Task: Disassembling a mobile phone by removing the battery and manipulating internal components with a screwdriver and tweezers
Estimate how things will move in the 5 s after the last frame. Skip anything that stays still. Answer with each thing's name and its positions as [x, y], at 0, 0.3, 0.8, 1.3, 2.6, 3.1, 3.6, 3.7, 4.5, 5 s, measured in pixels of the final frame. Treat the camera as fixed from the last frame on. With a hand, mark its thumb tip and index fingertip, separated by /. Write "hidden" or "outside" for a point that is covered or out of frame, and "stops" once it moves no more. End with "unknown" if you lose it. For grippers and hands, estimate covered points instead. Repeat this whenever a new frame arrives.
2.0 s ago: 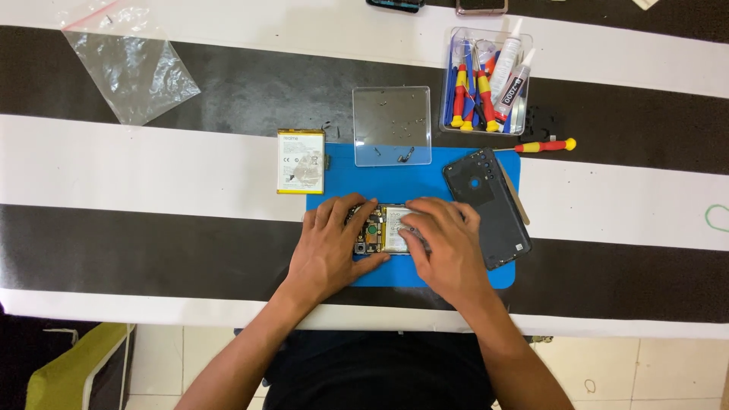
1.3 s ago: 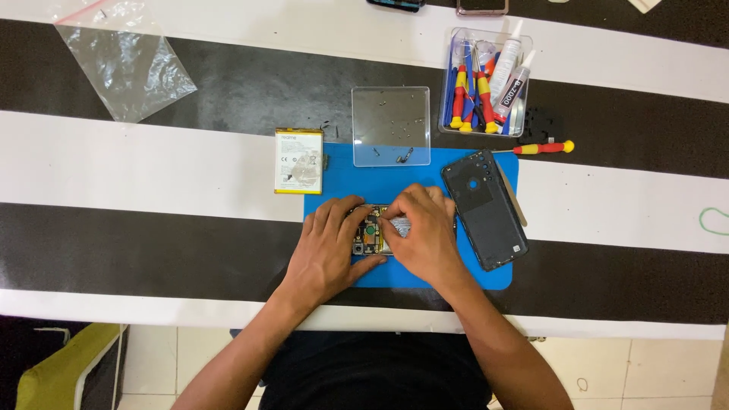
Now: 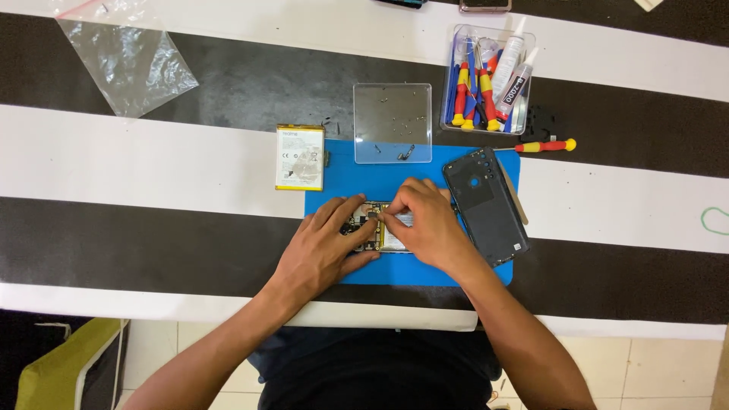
right hand: [384, 218]/[392, 218] [387, 220]/[394, 225] [381, 220]/[384, 222] [384, 216]/[386, 219] [393, 236]/[379, 225] [399, 237]/[382, 226] stops

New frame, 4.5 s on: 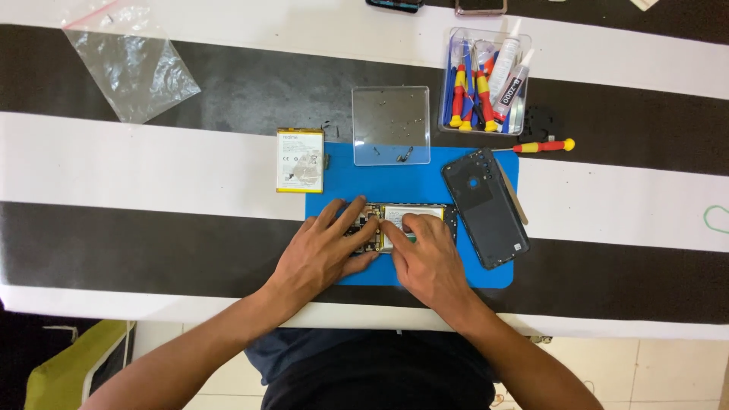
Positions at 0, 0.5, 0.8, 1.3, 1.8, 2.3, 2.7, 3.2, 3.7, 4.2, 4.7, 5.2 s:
right hand: [398, 242]/[383, 227] [399, 239]/[384, 224] [399, 237]/[381, 220] [400, 236]/[379, 218] [402, 241]/[385, 222] [401, 241]/[381, 225] [403, 239]/[381, 222] [399, 236]/[379, 219] [379, 258]/[381, 222] [377, 256]/[378, 220] [558, 164]/[567, 142] [383, 224]/[382, 223]

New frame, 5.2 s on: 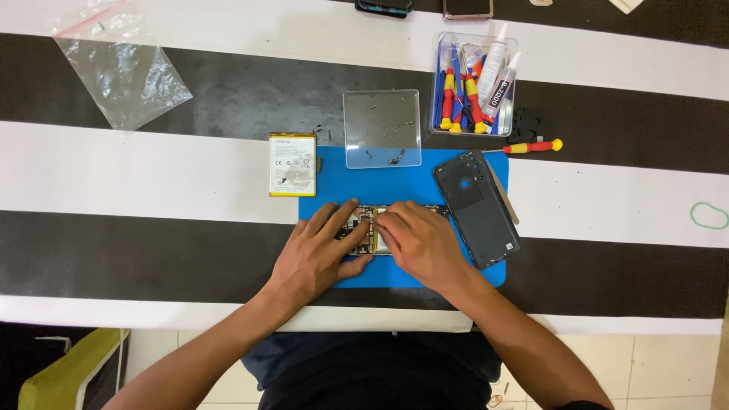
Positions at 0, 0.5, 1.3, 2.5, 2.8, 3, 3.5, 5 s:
left hand: [371, 253]/[370, 222] [369, 253]/[362, 214] stops
right hand: [377, 225]/[376, 224] [373, 220]/[374, 219] [378, 227]/[374, 223] [387, 232]/[371, 221] [385, 231]/[372, 221] [389, 228]/[375, 220] [387, 227]/[375, 223] [398, 258]/[377, 220]

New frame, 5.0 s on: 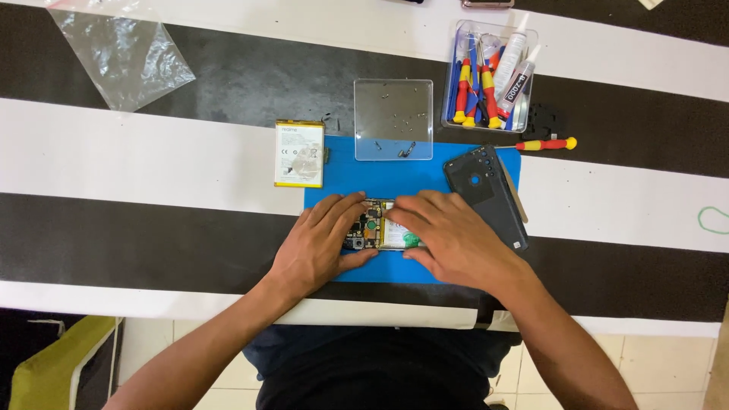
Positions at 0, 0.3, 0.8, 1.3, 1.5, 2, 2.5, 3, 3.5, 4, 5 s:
phone battery with green sticker: [410, 224] [410, 224] [410, 224] [410, 224] [410, 224] [410, 224] [413, 226] [415, 226] [442, 248] [495, 196] [398, 75]
left hand: [373, 249]/[367, 205] [374, 251]/[365, 205] [374, 252]/[350, 205] [372, 255]/[348, 204] [371, 255]/[347, 202] [372, 255]/[349, 201] [376, 251]/[367, 198] [385, 253]/[379, 197] [445, 295]/[447, 269] [403, 243]/[419, 217] [325, 187]/[293, 134]
right hand: [406, 254]/[386, 215] [399, 226]/[371, 211] [390, 221]/[366, 218] [387, 220]/[368, 220] [388, 222]/[366, 218] [404, 221]/[365, 220] [403, 246]/[402, 224] [425, 236]/[420, 243] [440, 282]/[434, 278] [501, 207]/[508, 220] [428, 100]/[433, 92]

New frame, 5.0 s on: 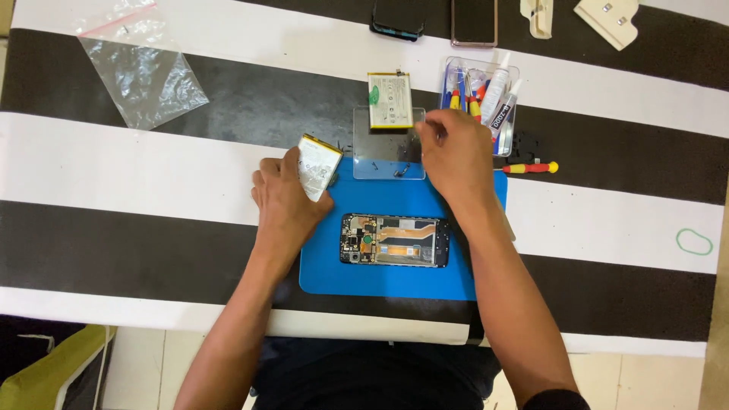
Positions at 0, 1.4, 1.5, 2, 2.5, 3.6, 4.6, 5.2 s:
white Realme battery with yellow edges: [313, 167] [394, 242] [393, 244] [413, 243] [414, 268] [416, 248] [420, 246] [408, 243]
left hand: [323, 202]/[295, 153] [378, 242]/[383, 252] [378, 241]/[384, 251] [394, 260]/[407, 267] [396, 263]/[423, 253] [409, 273]/[405, 240] [373, 254]/[375, 240] [365, 251]/[366, 235]
right hand: [419, 124]/[424, 117] [435, 233]/[403, 235] [407, 241]/[399, 248] [397, 270]/[399, 266] [408, 310]/[407, 305] [425, 270]/[439, 227] [432, 249]/[434, 231] [421, 241]/[437, 215]

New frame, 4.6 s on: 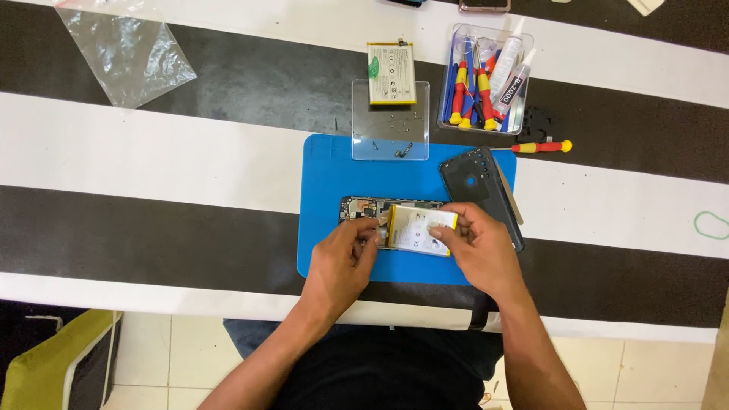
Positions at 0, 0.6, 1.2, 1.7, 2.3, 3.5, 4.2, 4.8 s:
white Realme battery with yellow edges: [423, 230] [410, 227] stops
left hand: [372, 239]/[375, 224] [365, 236]/[366, 218] [376, 244]/[375, 226] [378, 243]/[375, 228] [394, 270]/[405, 241] [390, 272]/[401, 246] [364, 206]/[369, 198] [364, 224]/[372, 216]
right hand: [435, 233]/[438, 214] [423, 224]/[441, 198] [419, 251]/[439, 204] [419, 248]/[430, 208] [411, 225]/[410, 206] [386, 213]/[376, 206] [387, 244]/[386, 196] [385, 232]/[385, 205]

